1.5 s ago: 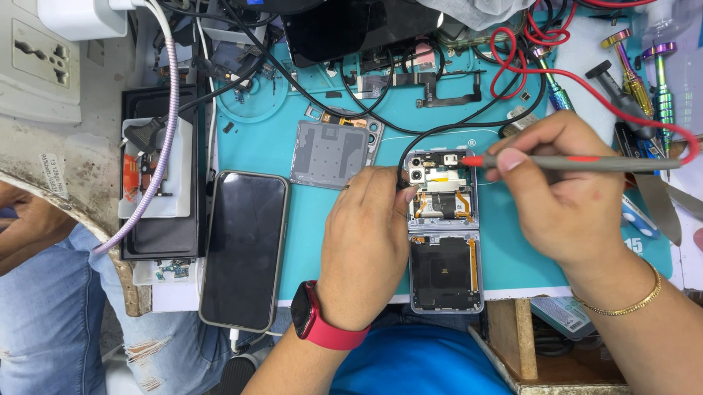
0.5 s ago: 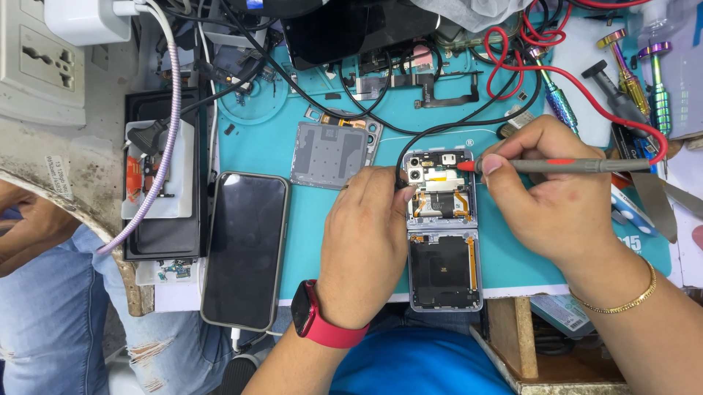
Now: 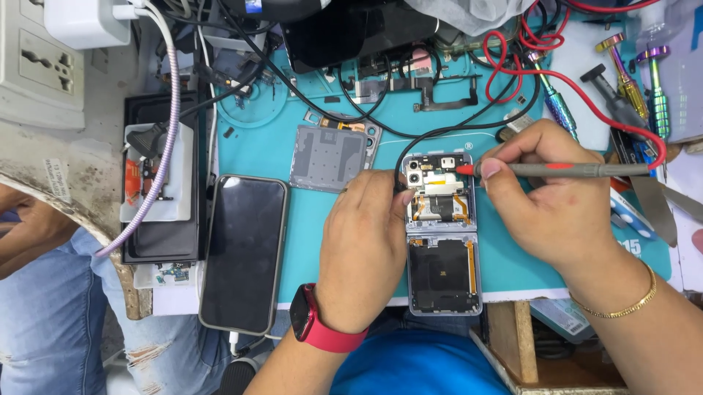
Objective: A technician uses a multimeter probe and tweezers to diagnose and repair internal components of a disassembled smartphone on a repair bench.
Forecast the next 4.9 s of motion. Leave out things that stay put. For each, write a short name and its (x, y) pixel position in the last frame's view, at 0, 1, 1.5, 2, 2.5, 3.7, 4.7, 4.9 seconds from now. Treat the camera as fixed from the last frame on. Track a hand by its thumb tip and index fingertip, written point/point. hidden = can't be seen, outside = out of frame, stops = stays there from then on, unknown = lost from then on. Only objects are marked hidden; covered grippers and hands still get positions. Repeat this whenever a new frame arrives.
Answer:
red and grey multimeter probe: (554, 170) (584, 154) (574, 161) (572, 160) (572, 162) (567, 165) (555, 155) (529, 175)
right hand: (486, 157)/(498, 161) (510, 132)/(536, 157) (506, 140)/(535, 168) (504, 140)/(530, 167) (504, 140)/(532, 168) (496, 155)/(512, 160) (496, 156)/(500, 158) (475, 179)/(476, 172)

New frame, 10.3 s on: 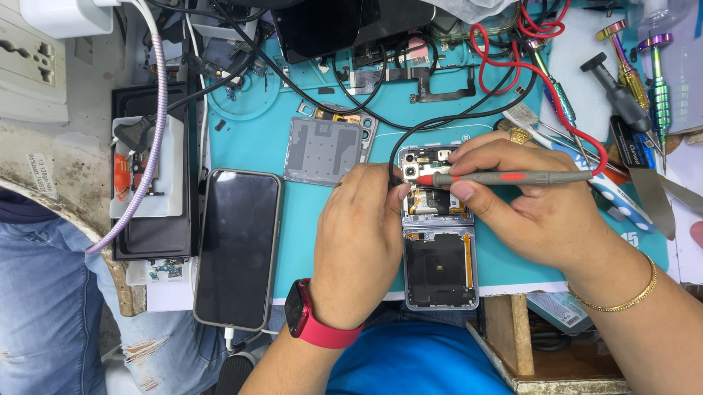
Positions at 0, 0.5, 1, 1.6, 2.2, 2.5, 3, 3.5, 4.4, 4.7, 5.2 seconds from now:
red and grey multimeter probe: (506, 178) (506, 179) (506, 179) (506, 181) (505, 181) (526, 166) (517, 171) stops
right hand: (456, 184)/(453, 173) (456, 186)/(451, 174) (456, 186)/(453, 175) (455, 190)/(451, 176) (457, 186)/(452, 174) (472, 171)/(471, 161) (464, 178)/(459, 171) stops

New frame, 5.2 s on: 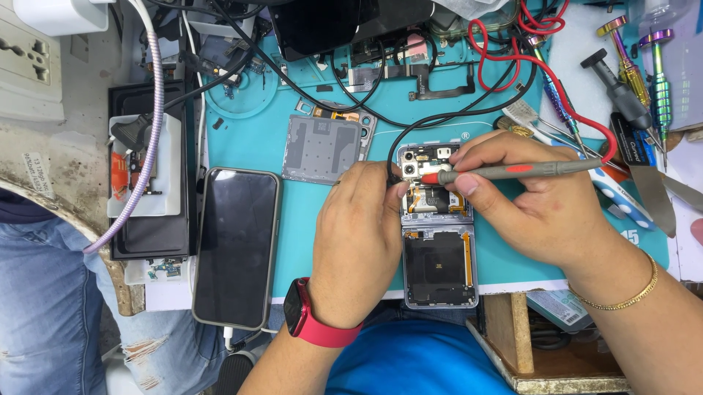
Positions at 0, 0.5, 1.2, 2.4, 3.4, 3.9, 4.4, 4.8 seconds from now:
red and grey multimeter probe: (514, 170) (517, 170) (520, 167) (521, 166) (524, 163) (523, 162) (525, 159) (519, 161)
right hand: (460, 178)/(457, 167) (464, 177)/(463, 169) (468, 175)/(466, 167) (470, 171)/(467, 166) (473, 169)/(470, 159) (472, 162)/(469, 154) (474, 160)/(471, 150) (470, 164)/(469, 152)

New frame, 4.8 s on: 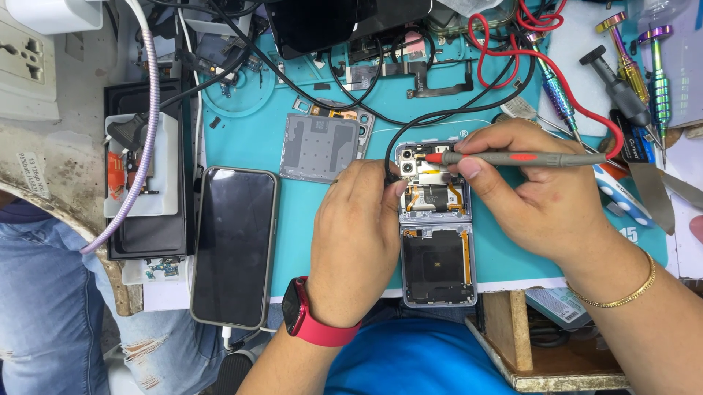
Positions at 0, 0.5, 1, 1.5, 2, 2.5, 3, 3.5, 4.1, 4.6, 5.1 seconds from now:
red and grey multimeter probe: (516, 159) (518, 159) (526, 155) (527, 153) (524, 156) (531, 153) (539, 150) (525, 157) (524, 154) (529, 154) (523, 156)
right hand: (467, 162)/(467, 151) (467, 162)/(467, 151) (473, 153)/(473, 150) (474, 153)/(472, 149) (472, 156)/(472, 148) (476, 152)/(477, 148) (481, 149)/(482, 146) (473, 157)/(472, 149) stops

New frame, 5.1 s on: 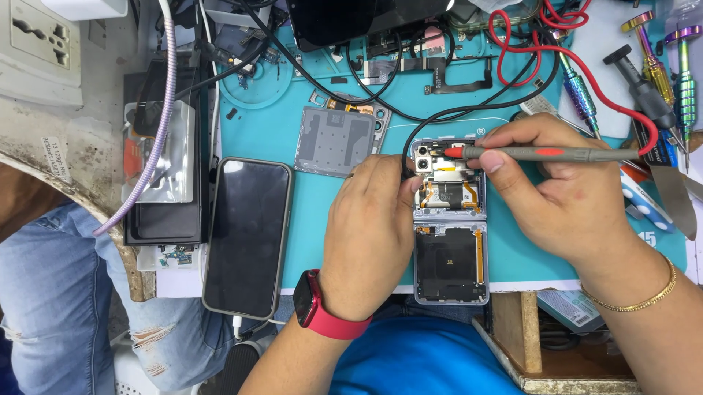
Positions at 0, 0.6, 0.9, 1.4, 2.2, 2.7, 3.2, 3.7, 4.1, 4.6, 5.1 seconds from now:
red and grey multimeter probe: (543, 154) (549, 151) (554, 149) (542, 153) (543, 153) (556, 148) (581, 140) (561, 147) stops
right hand: (488, 153)/(488, 145) (492, 147)/(493, 143) (494, 148)/(496, 142) (488, 153)/(489, 143) (489, 152)/(489, 144) (495, 147)/(496, 144) (518, 137)/(524, 141) (500, 145)/(505, 145) stops

